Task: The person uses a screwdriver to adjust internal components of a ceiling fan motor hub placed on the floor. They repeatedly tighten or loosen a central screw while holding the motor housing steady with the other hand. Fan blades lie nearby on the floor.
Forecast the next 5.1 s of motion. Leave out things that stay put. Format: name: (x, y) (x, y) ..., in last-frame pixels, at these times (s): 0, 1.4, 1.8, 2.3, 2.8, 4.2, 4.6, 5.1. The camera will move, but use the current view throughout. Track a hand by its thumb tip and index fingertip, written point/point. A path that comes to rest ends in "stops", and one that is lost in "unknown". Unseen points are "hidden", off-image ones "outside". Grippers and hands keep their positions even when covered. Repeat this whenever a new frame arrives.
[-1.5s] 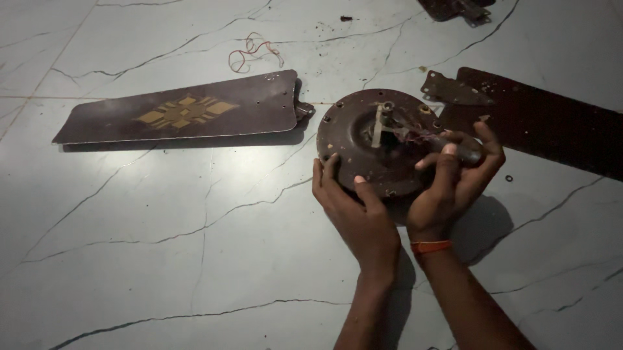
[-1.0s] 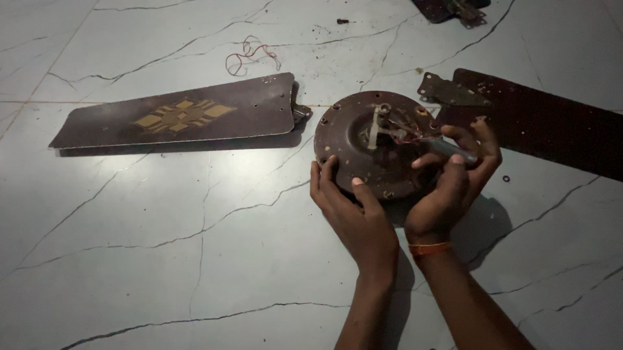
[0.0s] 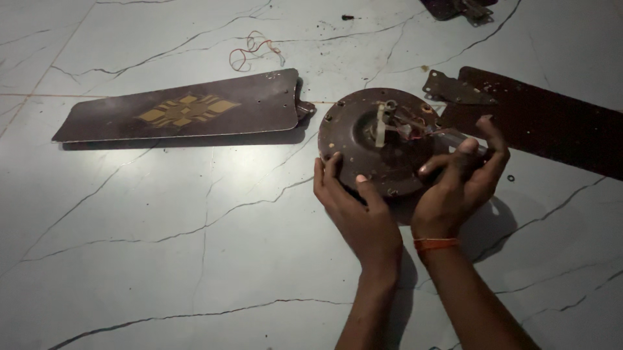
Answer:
right hand: (471, 145)/(481, 126) (474, 138)/(487, 119) (478, 150)/(492, 116) (473, 137)/(468, 133) (456, 144)/(480, 122) (450, 144)/(495, 120) (465, 143)/(486, 118) (478, 144)/(491, 113)

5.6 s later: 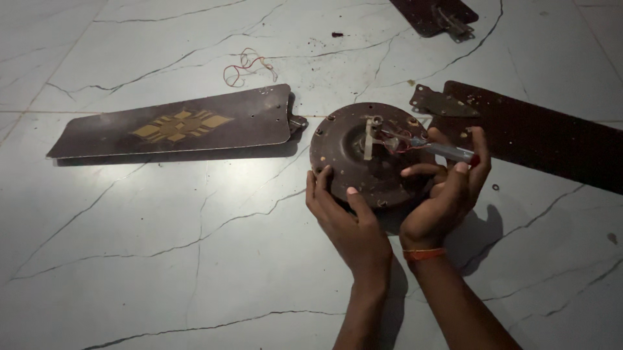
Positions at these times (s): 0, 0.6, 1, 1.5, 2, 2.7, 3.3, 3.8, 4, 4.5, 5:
left hand: (348, 190)/(326, 167) (348, 191)/(328, 168) (349, 192)/(310, 175) (349, 191)/(311, 169) stops
right hand: (467, 161)/(477, 127) (460, 160)/(455, 147) (459, 160)/(468, 139) (456, 164)/(476, 132) (455, 153)/(464, 144) (460, 156)/(468, 135) (458, 156)/(475, 132) (465, 154)/(471, 136) (458, 155)/(477, 139) (464, 152)/(485, 128) (462, 156)/(471, 138)

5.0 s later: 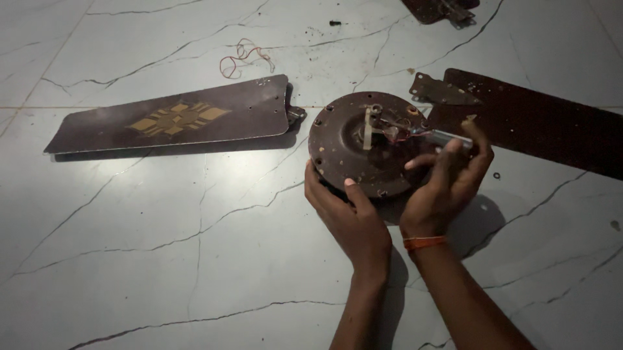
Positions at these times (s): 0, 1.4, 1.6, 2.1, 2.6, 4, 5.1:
right hand: (458, 144)/(468, 124) (465, 140)/(446, 145) (464, 145)/(450, 135) (468, 147)/(449, 133) (464, 140)/(446, 151) (462, 140)/(445, 137) (457, 150)/(467, 124)

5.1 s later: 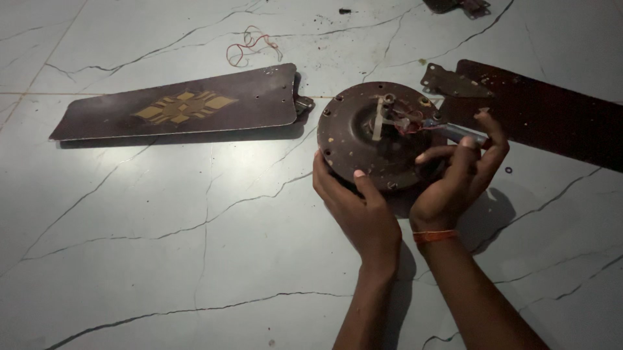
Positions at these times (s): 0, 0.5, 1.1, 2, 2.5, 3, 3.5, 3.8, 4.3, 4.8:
tester screwdriver with clear handle: (445, 129) (444, 127) (444, 126) (443, 129) (440, 133) (442, 129) (445, 129) (446, 128) (463, 126) (474, 124)
right hand: (471, 142)/(482, 116) (470, 133)/(477, 119) (476, 137)/(481, 113) (474, 131)/(465, 131) (469, 139)/(479, 125) (471, 132)/(468, 129) (482, 143)/(466, 125) (482, 136)/(464, 126) (500, 140)/(490, 129) (508, 139)/(497, 126)

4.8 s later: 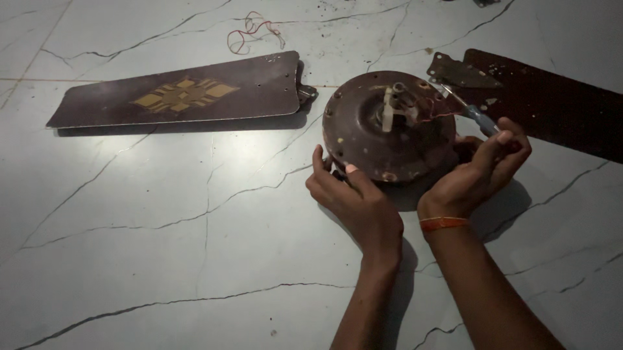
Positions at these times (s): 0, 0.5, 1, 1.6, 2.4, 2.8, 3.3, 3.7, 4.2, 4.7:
tester screwdriver with clear handle: (479, 118) (466, 133) (455, 138) (458, 136) (456, 131) (454, 133) (455, 130) (456, 133) (455, 131) (456, 126)
left hand: (349, 167)/(318, 147) (360, 162)/(325, 139) (364, 166)/(326, 140) stops
right hand: (514, 133)/(503, 120) (518, 142)/(498, 127) (506, 133)/(484, 130) (498, 133)/(483, 129) (504, 132)/(481, 135) (501, 132)/(481, 131) (493, 122)/(479, 127) (487, 125)/(490, 129) (488, 132)/(503, 113) (486, 126)/(506, 111)

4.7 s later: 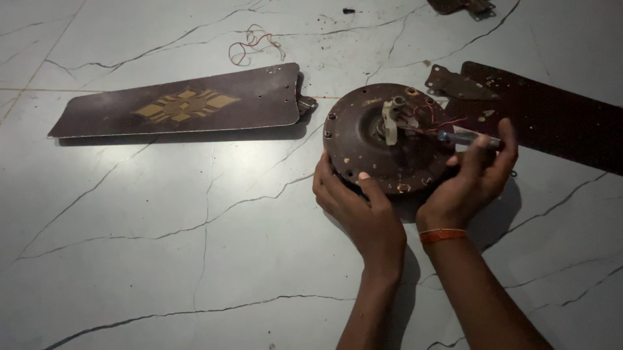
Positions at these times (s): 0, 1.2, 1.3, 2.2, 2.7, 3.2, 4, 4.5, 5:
right hand: (485, 138)/(504, 123) (489, 143)/(512, 123) (492, 143)/(519, 121) (497, 144)/(505, 129) (493, 141)/(513, 122) (492, 144)/(512, 119) (492, 144)/(510, 120) (496, 142)/(501, 131) (495, 143)/(496, 132)

